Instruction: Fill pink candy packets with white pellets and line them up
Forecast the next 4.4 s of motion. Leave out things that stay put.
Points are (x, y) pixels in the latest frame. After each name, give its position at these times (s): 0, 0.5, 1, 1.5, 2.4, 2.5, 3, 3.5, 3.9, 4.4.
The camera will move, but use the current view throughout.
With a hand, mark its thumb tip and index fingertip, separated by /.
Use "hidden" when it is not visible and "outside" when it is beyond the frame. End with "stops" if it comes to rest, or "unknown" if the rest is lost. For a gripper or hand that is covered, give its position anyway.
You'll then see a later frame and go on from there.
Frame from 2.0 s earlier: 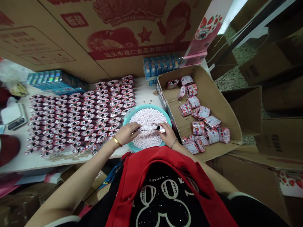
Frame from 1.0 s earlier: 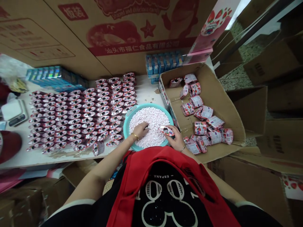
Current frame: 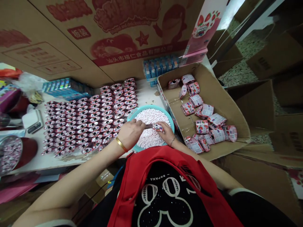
narrow metal scoop: (147, 126) (148, 120) (138, 83) (136, 110) (146, 128) (145, 128) (151, 128) (144, 122) (147, 125) (149, 127)
pink candy packet: (158, 127) (148, 125) (137, 89) (139, 86) stops
pink candy packet: (183, 92) (183, 92) (183, 92) (183, 92) (164, 128) (163, 128) (161, 128) (166, 127) (166, 132) (161, 127)
left hand: (142, 128)/(142, 129) (143, 124)/(143, 119) (136, 87)/(135, 83) (131, 114)/(132, 110) (141, 131)/(143, 127) (140, 131)/(141, 127) (143, 128)/(145, 130) (143, 125)/(145, 124) (148, 126)/(148, 124) (143, 129)/(144, 127)
right hand: (158, 130)/(155, 124) (147, 126)/(148, 116) (181, 93)/(186, 88) (184, 89)/(189, 85) (163, 133)/(166, 129) (162, 132)/(165, 128) (162, 131)/(160, 126) (164, 131)/(165, 124) (164, 135)/(164, 130) (162, 131)/(161, 125)

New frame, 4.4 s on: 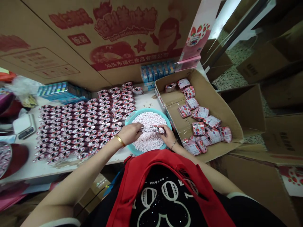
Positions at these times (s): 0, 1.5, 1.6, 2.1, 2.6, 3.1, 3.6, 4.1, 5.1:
narrow metal scoop: (147, 129) (137, 90) (138, 99) (148, 132) (143, 130) (148, 129) (146, 128) (145, 129) (152, 99)
pink candy packet: (159, 130) (137, 94) stops
pink candy packet: (192, 103) (188, 97) (189, 98) (164, 130) (160, 131) (159, 130) (163, 130) (161, 132) (152, 103)
left hand: (142, 131)/(143, 130) (137, 95)/(135, 92) (134, 104)/(134, 102) (148, 134)/(149, 131) (140, 133)/(141, 130) (140, 129)/(141, 131) (147, 130)/(148, 127) (142, 131)/(142, 127) (147, 105)/(147, 102)
right hand: (160, 133)/(159, 127) (185, 95)/(190, 92) (191, 93)/(191, 91) (167, 127)/(165, 123) (161, 134)/(161, 128) (160, 133)/(158, 127) (163, 133)/(164, 127) (161, 135)/(161, 130) (166, 106)/(169, 100)

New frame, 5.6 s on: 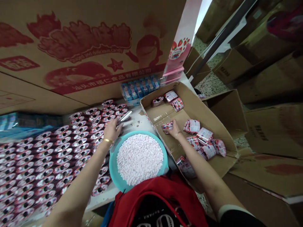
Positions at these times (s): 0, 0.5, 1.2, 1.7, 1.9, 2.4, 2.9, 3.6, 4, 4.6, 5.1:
narrow metal scoop: (125, 117) (137, 160) (137, 169) (132, 161) (133, 158) (134, 164) (142, 171) (133, 121) (125, 120) (142, 157) (136, 168)
pink candy packet: (168, 127) (178, 146) (153, 159) (153, 158) (156, 159) (159, 163) (150, 161) (131, 125) (125, 123) stops
pink candy packet: (194, 126) (194, 126) (194, 126) (194, 126) (194, 126) (194, 126) (194, 126) (194, 126) (189, 121) (171, 160) (158, 165)
left hand: (123, 125)/(121, 120) (136, 165)/(138, 160) (129, 177)/(131, 171) (124, 170)/(126, 167) (130, 162)/(132, 159) (134, 167)/(134, 160) (133, 177)/(135, 177) (132, 130)/(129, 126) (126, 126)/(123, 121) (142, 162)/(144, 157) (131, 175)/(132, 168)
right hand: (164, 128)/(170, 121) (178, 154)/(182, 143) (154, 166)/(151, 160) (155, 165)/(152, 158) (158, 168)/(157, 160) (159, 171)/(157, 163) (153, 168)/(150, 161) (176, 126)/(181, 118) (187, 124)/(192, 119) (170, 168)/(171, 155) (157, 168)/(157, 159)

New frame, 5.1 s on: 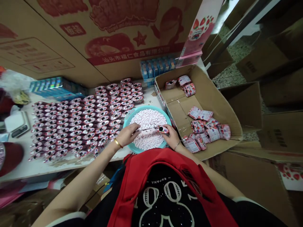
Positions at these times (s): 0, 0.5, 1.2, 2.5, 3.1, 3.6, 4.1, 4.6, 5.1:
narrow metal scoop: (144, 129) (151, 128) (148, 129) (146, 97) (140, 99) (148, 130) (144, 128) (151, 128) (147, 126)
pink candy packet: (162, 129) (160, 128) (164, 134) (145, 103) (138, 103) stops
pink candy packet: (195, 113) (195, 113) (195, 113) (195, 113) (191, 108) (174, 122) (163, 128) (160, 128) (164, 130)
left hand: (140, 132)/(141, 128) (143, 129)/(144, 130) (148, 130)/(149, 127) (146, 105)/(143, 101) (138, 104)/(136, 101) (147, 133)/(149, 131) (140, 131)/(141, 128) (143, 129)/(145, 131) (147, 128)/(149, 126)
right hand: (162, 133)/(162, 126) (160, 131)/(158, 125) (163, 136)/(163, 130) (172, 107)/(176, 99) (188, 113)/(191, 103) (173, 127)/(175, 119) (162, 132)/(162, 126) (160, 131)/(157, 124) (163, 133)/(162, 126)

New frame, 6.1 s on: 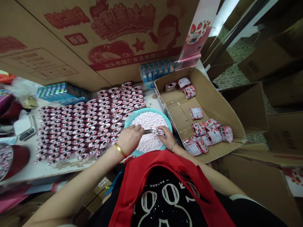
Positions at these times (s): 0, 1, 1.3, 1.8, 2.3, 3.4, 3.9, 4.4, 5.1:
narrow metal scoop: (147, 131) (118, 118) (124, 119) (124, 120) (145, 131) (146, 130) (142, 126) (146, 128) (151, 132)
pink candy packet: (159, 132) (117, 120) (115, 122) hidden hidden hidden hidden hidden hidden
pink candy packet: (196, 113) (196, 113) (196, 113) (194, 110) (197, 111) (157, 131) (160, 131) (162, 136) (158, 132)
left hand: (141, 133)/(142, 135) (121, 124)/(117, 122) (124, 125)/(123, 121) (122, 127)/(121, 123) (144, 134)/(145, 131) (140, 132)/(142, 133) (139, 128)/(141, 127) (146, 130)/(147, 126) (144, 133)/(145, 135)
right hand: (160, 135)/(157, 128) (174, 110)/(175, 108) (180, 110)/(181, 109) (190, 110)/(198, 105) (204, 108)/(192, 106) (158, 135)/(158, 128) (162, 135)/(164, 129) (162, 139)/(164, 133) (159, 136)/(160, 129)

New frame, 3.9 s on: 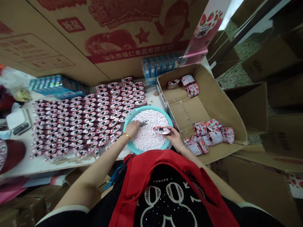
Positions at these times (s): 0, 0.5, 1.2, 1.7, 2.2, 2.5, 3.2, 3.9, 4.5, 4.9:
narrow metal scoop: (143, 124) (147, 126) (153, 132) (157, 128) (149, 85) (147, 91) (138, 132) (145, 132) (148, 129) (146, 131)
pink candy packet: (161, 131) (163, 135) (159, 131) (155, 131) (147, 90) (148, 94) stops
pink candy packet: (193, 90) (193, 90) (193, 90) (193, 90) (193, 90) (190, 88) (195, 108) (162, 130) (160, 128) (165, 134)
left hand: (139, 126)/(142, 125) (147, 128)/(148, 124) (146, 133)/(146, 134) (150, 133)/(151, 125) (146, 91)/(146, 88) (147, 92)/(146, 90) (136, 135)/(137, 134) (140, 134)/(142, 130) (139, 132)/(140, 132) (145, 133)/(147, 131)
right hand: (163, 135)/(165, 128) (163, 139)/(165, 132) (160, 136)/(161, 129) (152, 131)/(153, 124) (161, 114)/(160, 112) (186, 91)/(189, 87) (193, 102)/(198, 98) (166, 128)/(166, 129) (161, 126)/(162, 125) (169, 130)/(168, 131)

